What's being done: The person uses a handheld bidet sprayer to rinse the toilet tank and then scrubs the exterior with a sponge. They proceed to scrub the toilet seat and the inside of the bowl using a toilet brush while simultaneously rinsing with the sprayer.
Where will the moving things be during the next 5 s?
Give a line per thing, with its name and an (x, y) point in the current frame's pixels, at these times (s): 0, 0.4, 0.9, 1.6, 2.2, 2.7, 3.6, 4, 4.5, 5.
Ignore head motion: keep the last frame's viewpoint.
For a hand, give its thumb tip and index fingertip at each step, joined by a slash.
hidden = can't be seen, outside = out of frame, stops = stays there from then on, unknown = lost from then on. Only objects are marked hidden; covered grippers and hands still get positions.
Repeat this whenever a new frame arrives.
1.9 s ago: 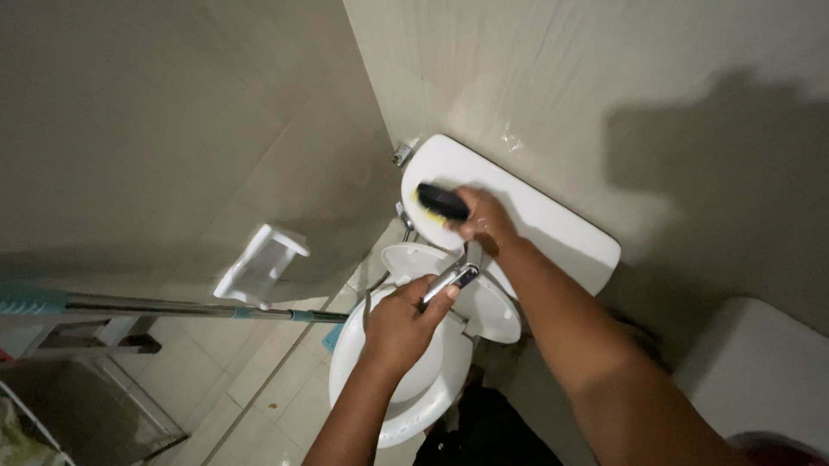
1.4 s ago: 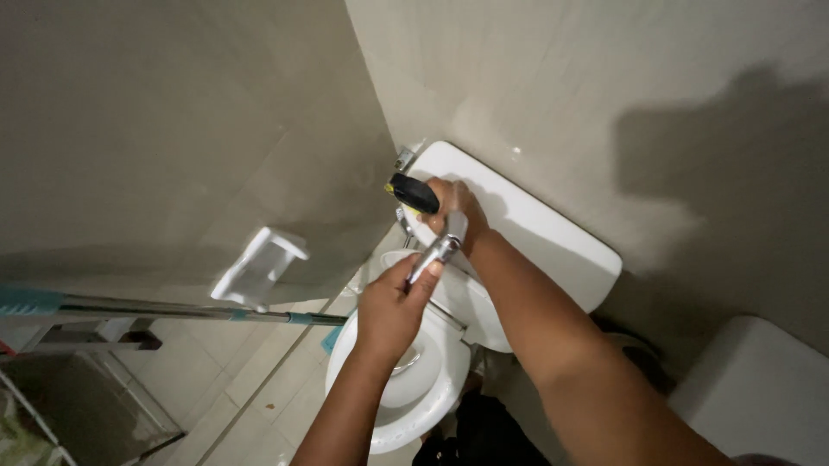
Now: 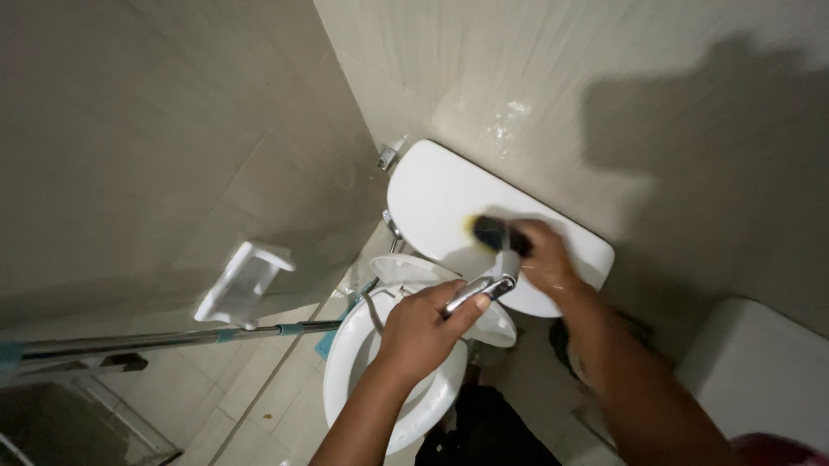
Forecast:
chrome handheld bidet sprayer: (488, 286) (546, 330) (491, 327) (382, 287) (393, 261) (427, 271) (525, 340) (519, 294) (455, 256) (483, 339)
black scrub brush with yellow bristles: (499, 234) (547, 263) (561, 274) (475, 228) (423, 137) (491, 191) (589, 268) (589, 266) (506, 188) (545, 263)
left hand: (488, 301)/(473, 295) (549, 349)/(527, 329) (494, 344)/(468, 325) (383, 303)/(375, 295) (392, 279)/(385, 283) (423, 289)/(413, 275) (521, 361)/(498, 323) (523, 312)/(495, 284) (451, 273)/(433, 262) (475, 356)/(463, 336)
right hand: (505, 247)/(508, 223) (560, 281)/(566, 264) (550, 299)/(572, 276) (475, 257)/(475, 226) (418, 168)/(415, 144) (491, 219)/(498, 198) (575, 293)/(592, 274) (577, 290)/(594, 273) (497, 215)/(506, 186) (539, 291)/(550, 263)

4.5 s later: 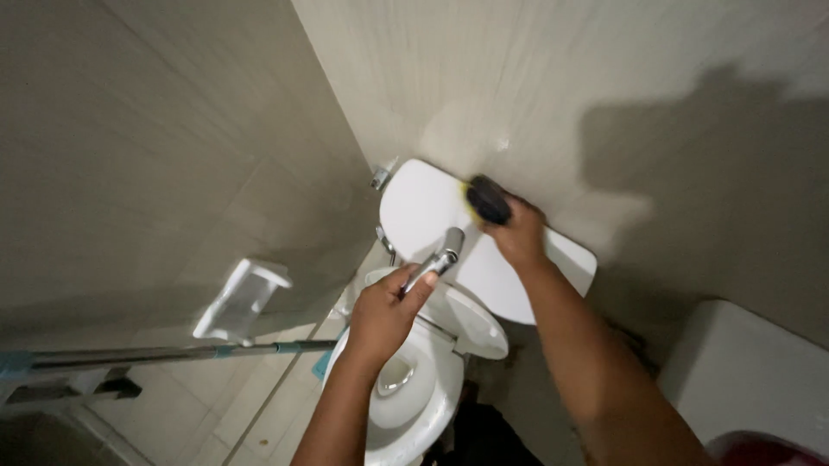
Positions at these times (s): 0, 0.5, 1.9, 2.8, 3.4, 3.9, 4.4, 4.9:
chrome handheld bidet sprayer: (438, 261) (468, 339) (388, 345) (391, 287) (470, 296) (387, 272) (370, 297) (426, 333)
black scrub brush with yellow bristles: (487, 199) (530, 271) (413, 247) (440, 173) (488, 192) (455, 266) (371, 217) (511, 246)
left hand: (433, 276)/(418, 269) (461, 355)/(450, 339) (373, 368)/(375, 346) (385, 311)/(384, 301) (465, 317)/(451, 299) (386, 289)/(384, 285) (366, 315)/(363, 306) (421, 351)/(414, 338)
right hand: (480, 226)/(487, 198) (526, 297)/(536, 270) (419, 272)/(424, 243) (439, 200)/(450, 180) (484, 214)/(494, 194) (467, 282)/(461, 249) (387, 240)/(375, 216) (508, 272)/(515, 251)

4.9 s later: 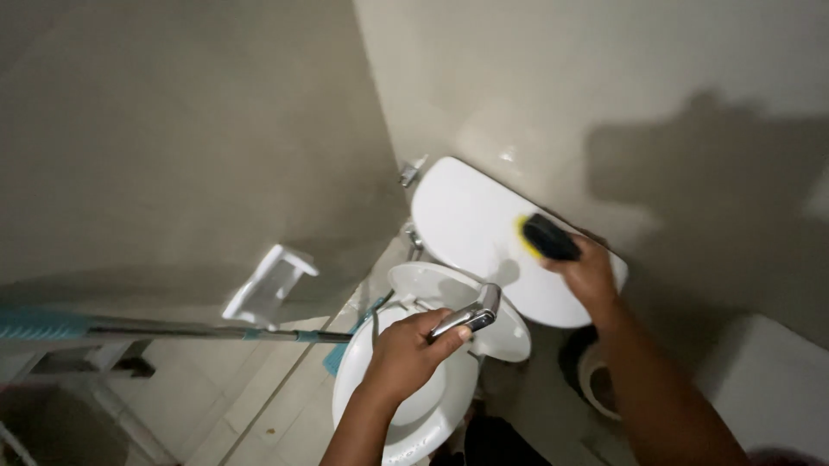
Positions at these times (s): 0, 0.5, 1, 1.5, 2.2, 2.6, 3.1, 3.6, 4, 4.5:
chrome handheld bidet sprayer: (471, 315) (537, 390) (458, 354) (502, 412) outside outside outside (585, 437) (569, 401) (573, 386)
black scrub brush with yellow bristles: (548, 238) (528, 278) (547, 266) (551, 296) outside outside (827, 455) stops
left hand: (468, 331)/(456, 320) (533, 413)/(512, 391) (453, 378)/(445, 361) (499, 444)/(486, 407) outside outside outside (592, 463)/(571, 426) (579, 417)/(552, 390) (582, 401)/(566, 383)
right hand: (542, 264)/(550, 243) (518, 306)/(531, 281) (534, 288)/(550, 270) (540, 307)/(552, 290) (795, 458)/outside (768, 444)/outside (732, 437)/outside (595, 373)/(608, 357) (574, 348)/(582, 342) (576, 332)/(591, 322)

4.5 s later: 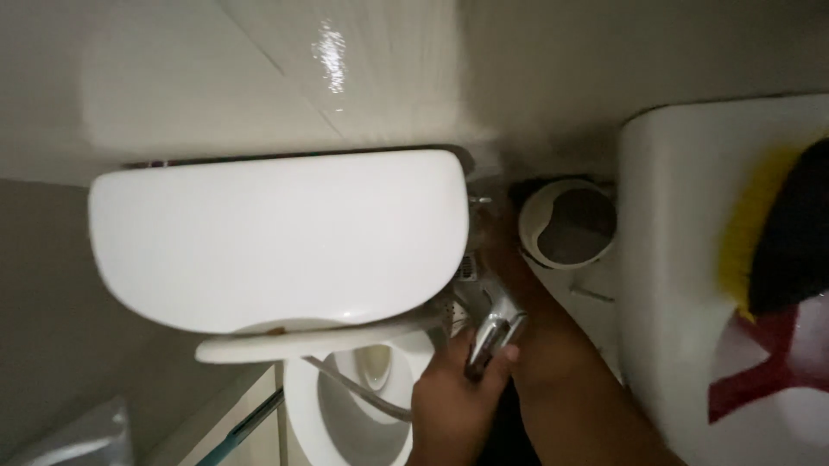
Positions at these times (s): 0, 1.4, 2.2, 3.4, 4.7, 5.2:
chrome handheld bidet sprayer: (494, 330) outside outside outside outside (368, 463)
white long-handled toilet brush: hidden (492, 395) (455, 451) (446, 374) (402, 371) (374, 329)
left hand: (512, 350)/(486, 327) outside outside outside outside outside
right hand: (486, 216)/(495, 192) (510, 402)/(505, 399) outside (497, 415)/(496, 395) (450, 411)/(446, 381) (445, 356)/(431, 345)

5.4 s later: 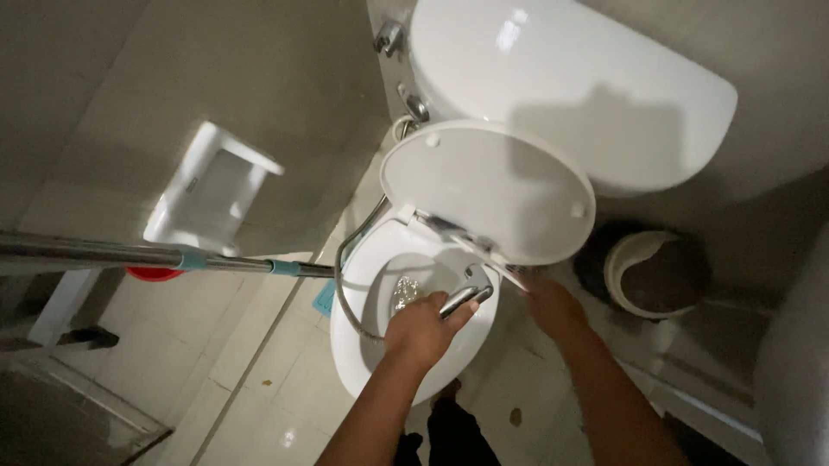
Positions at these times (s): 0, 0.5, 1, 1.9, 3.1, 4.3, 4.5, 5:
chrome handheld bidet sprayer: (468, 294) (476, 291) (474, 292) (477, 289) (458, 268) (478, 289) (476, 295) (493, 298)
white long-handled toilet brush: (477, 251) (480, 250) (514, 262) (489, 243) (498, 213) (503, 212) (575, 210) (585, 218)
left hand: (476, 305)/(448, 313) (483, 303)/(453, 312) (478, 305)/(449, 316) (483, 301)/(454, 312) (463, 282)/(445, 295) (481, 319)/(454, 298) (479, 327)/(458, 318) (494, 337)/(474, 317)
right hand: (521, 292)/(519, 273) (524, 287)/(523, 286) (566, 302)/(557, 285) (529, 282)/(525, 272) (570, 275)/(560, 252) (556, 266)/(555, 245) (668, 308)/(665, 276) (673, 316)/(679, 287)

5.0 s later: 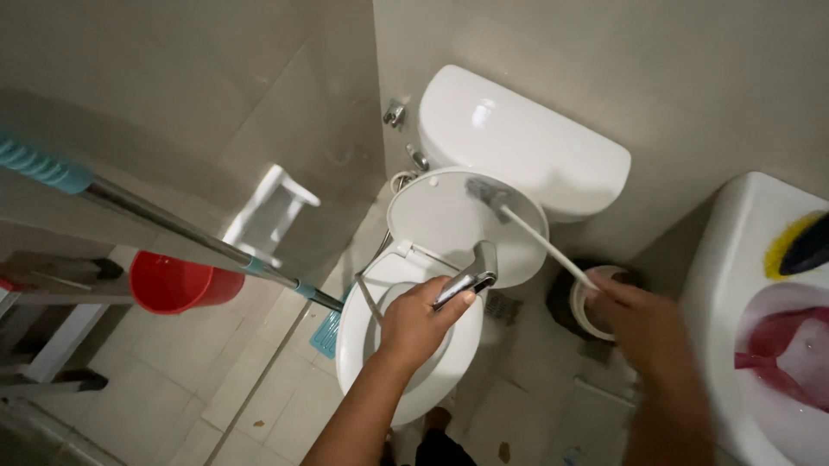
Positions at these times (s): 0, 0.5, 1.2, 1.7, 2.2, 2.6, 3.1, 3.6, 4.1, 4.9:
chrome handheld bidet sprayer: (471, 276) (462, 283) (434, 286) (435, 294) (455, 321) (464, 320) (462, 314) (463, 308) (458, 299) (460, 298)
white long-handled toilet brush: (534, 234) (512, 236) (475, 231) (444, 244) (505, 308) (524, 257) (502, 257) (485, 245) (516, 246) (518, 291)
left hand: (473, 296)/(459, 293) (464, 302)/(450, 297) (436, 302)/(424, 303) (438, 312)/(424, 304) (461, 336)/(443, 321) (463, 341)/(446, 322) (459, 333)/(441, 310) (462, 323)/(443, 305) (461, 314)/(440, 299) (462, 315)/(446, 308)
right hand: (593, 297)/(597, 280) (567, 291)/(568, 278) (524, 276)/(526, 265) (475, 273)/(479, 267) (531, 319)/(519, 322) (586, 307)/(571, 302) (555, 284)/(542, 281) (535, 261)/(523, 261) (570, 271)/(551, 264) (546, 328)/(527, 312)

